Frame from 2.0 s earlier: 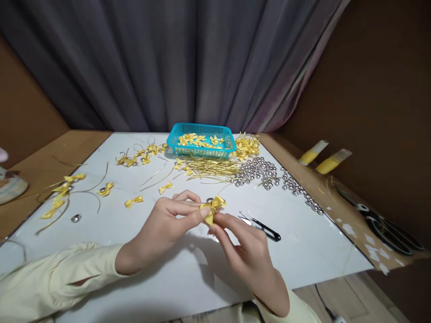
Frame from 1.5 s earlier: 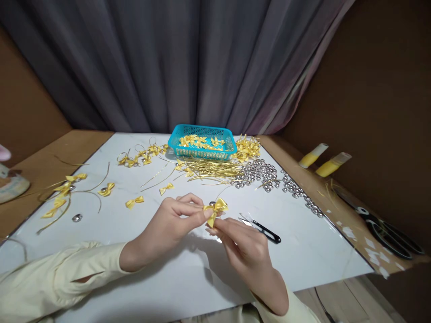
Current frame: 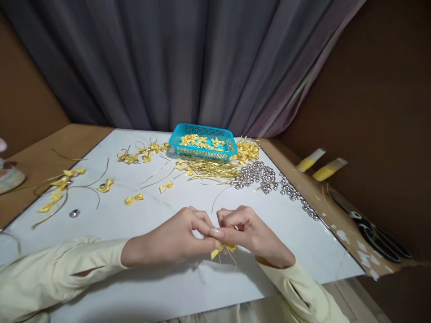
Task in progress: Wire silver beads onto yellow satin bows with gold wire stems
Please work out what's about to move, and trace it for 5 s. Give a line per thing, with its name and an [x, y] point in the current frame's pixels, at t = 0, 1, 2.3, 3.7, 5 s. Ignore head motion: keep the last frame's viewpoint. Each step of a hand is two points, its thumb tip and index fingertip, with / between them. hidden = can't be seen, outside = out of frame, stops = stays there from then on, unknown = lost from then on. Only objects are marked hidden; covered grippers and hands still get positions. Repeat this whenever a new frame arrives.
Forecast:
yellow satin bow with silver bead and gold loop: [223, 249] [222, 240] hidden [221, 220] [234, 221]
left hand: [218, 242]/[221, 258] [217, 231]/[203, 250] unknown
right hand: [211, 230]/[242, 244] [214, 218]/[238, 236] [250, 187]/[266, 211] [237, 263]/[222, 250] [232, 231]/[224, 239]

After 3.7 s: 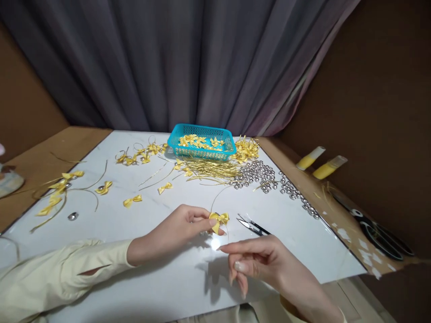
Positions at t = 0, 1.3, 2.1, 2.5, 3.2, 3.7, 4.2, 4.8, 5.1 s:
yellow satin bow with silver bead and gold loop: [219, 221] [233, 221] [230, 219] [231, 222] [231, 221] [228, 216] [230, 224] [230, 228] [231, 228]
left hand: [220, 221]/[221, 234] [231, 226]/[229, 241] [227, 223]/[225, 237] [227, 225]/[228, 235] [227, 224]/[231, 232] [225, 222]/[226, 232] [225, 229]/[229, 238] stops
right hand: [235, 265]/[220, 251] [230, 232]/[223, 240] [239, 228]/[239, 229] [234, 235]/[237, 242] [241, 223]/[240, 225] [231, 235]/[227, 238] [236, 224]/[232, 229] [236, 228]/[236, 232] [239, 229]/[239, 233]

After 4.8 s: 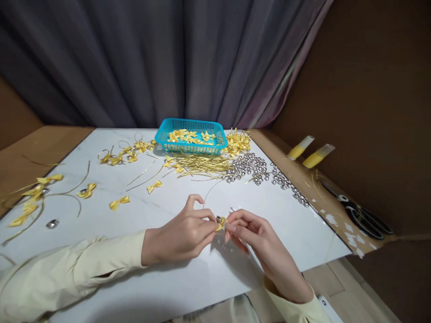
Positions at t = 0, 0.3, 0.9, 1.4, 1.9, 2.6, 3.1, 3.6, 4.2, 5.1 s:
yellow satin bow with silver bead and gold loop: [220, 223] [221, 224] [224, 227] [222, 221] [220, 227] [223, 233] [222, 217] [219, 214] [221, 214] [222, 212]
left hand: [216, 227]/[222, 235] [216, 228]/[220, 235] [220, 230]/[223, 238] [220, 224]/[217, 235] [218, 232]/[215, 241] [219, 235]/[221, 242] [221, 220]/[218, 230] [219, 215]/[216, 232] [220, 217]/[221, 234] [225, 217]/[221, 227]
right hand: [226, 223]/[227, 227] [229, 224]/[230, 228] [235, 222]/[234, 220] [227, 240]/[228, 242] [228, 230]/[223, 235] [230, 229]/[231, 233] [224, 235]/[229, 234] [218, 231]/[220, 236] [217, 227]/[218, 246] [218, 224]/[223, 247]

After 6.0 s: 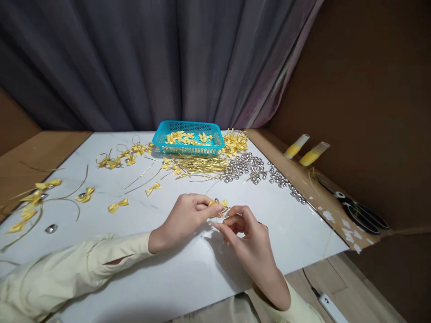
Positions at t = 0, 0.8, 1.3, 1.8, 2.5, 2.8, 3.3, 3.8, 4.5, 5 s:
yellow satin bow with silver bead and gold loop: [218, 205] [217, 220] [227, 235] [221, 235] [227, 235] [228, 232] [228, 234] [229, 240] [228, 248] [226, 230]
left hand: [224, 206]/[220, 214] [220, 221]/[220, 232] [230, 234]/[221, 252] [227, 238]/[218, 254] [226, 238]/[217, 253] [228, 236]/[222, 251] [228, 236]/[227, 249] [234, 246]/[230, 256] [232, 255]/[226, 261] [232, 229]/[226, 233]
right hand: [219, 222]/[228, 220] [230, 215]/[234, 189] [236, 214]/[242, 195] [231, 226]/[233, 209] [233, 223]/[241, 205] [236, 227]/[243, 217] [234, 218]/[245, 244] [281, 194]/[288, 220] [276, 195]/[286, 220] [272, 188]/[283, 221]

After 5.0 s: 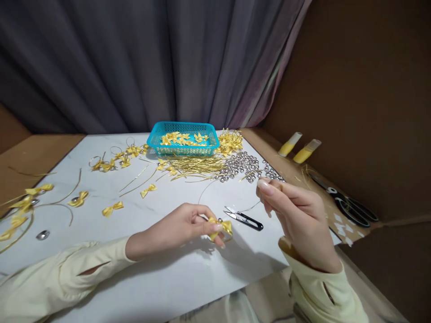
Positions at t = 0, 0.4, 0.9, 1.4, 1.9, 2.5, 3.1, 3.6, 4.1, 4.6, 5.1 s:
yellow satin bow with silver bead and gold loop: [220, 229] [223, 231] [213, 233] [213, 227] [213, 221] [210, 216] [212, 216] [210, 216] [223, 248] [223, 248] [211, 239]
black thread snips: [245, 219] [245, 219] [245, 219] [242, 219] [250, 214] [236, 220] [231, 218] [229, 217] [253, 215] [240, 216] [224, 204]
left hand: [225, 228]/[220, 232] [225, 232]/[230, 230] [223, 219]/[224, 232] [221, 210]/[226, 220] [218, 209]/[224, 215] [217, 204]/[224, 205] [218, 205]/[225, 202] [217, 205]/[224, 207] [173, 179]/[171, 184] [179, 234]/[190, 229] [206, 217]/[219, 241]
right hand: [262, 186]/[273, 218] [233, 162]/[247, 192] [232, 165]/[243, 191] [247, 221]/[240, 220] [257, 216]/[249, 214] [226, 221]/[229, 230] [220, 214]/[222, 224] [219, 213]/[221, 225] [245, 214]/[253, 225] [236, 228]/[232, 221] [220, 229]/[212, 235]

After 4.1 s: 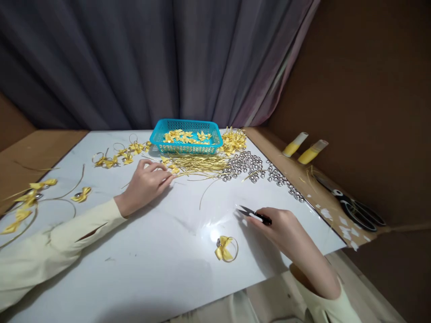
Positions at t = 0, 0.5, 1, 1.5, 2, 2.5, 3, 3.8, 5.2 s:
yellow satin bow with silver bead and gold loop: [224, 249] [224, 249] [213, 240] [203, 230] [198, 228] [199, 219] [203, 220] [203, 223] [202, 228]
black thread snips: [256, 216] [243, 217] [228, 206] stops
left hand: [176, 177]/[173, 182] [180, 233]/[191, 228] [208, 217]/[221, 242] [200, 226]/[211, 226] [198, 220]/[204, 229] [201, 213]/[206, 218] [204, 215]/[208, 220] [203, 219]/[210, 221] [204, 212]/[209, 223]
right hand: [248, 216]/[256, 227] [239, 230]/[235, 222] [222, 231]/[214, 237] [220, 225]/[202, 218] [208, 226]/[206, 219] [212, 224]/[211, 209] [228, 213]/[216, 202] [219, 213]/[214, 208] [213, 228]/[203, 225]

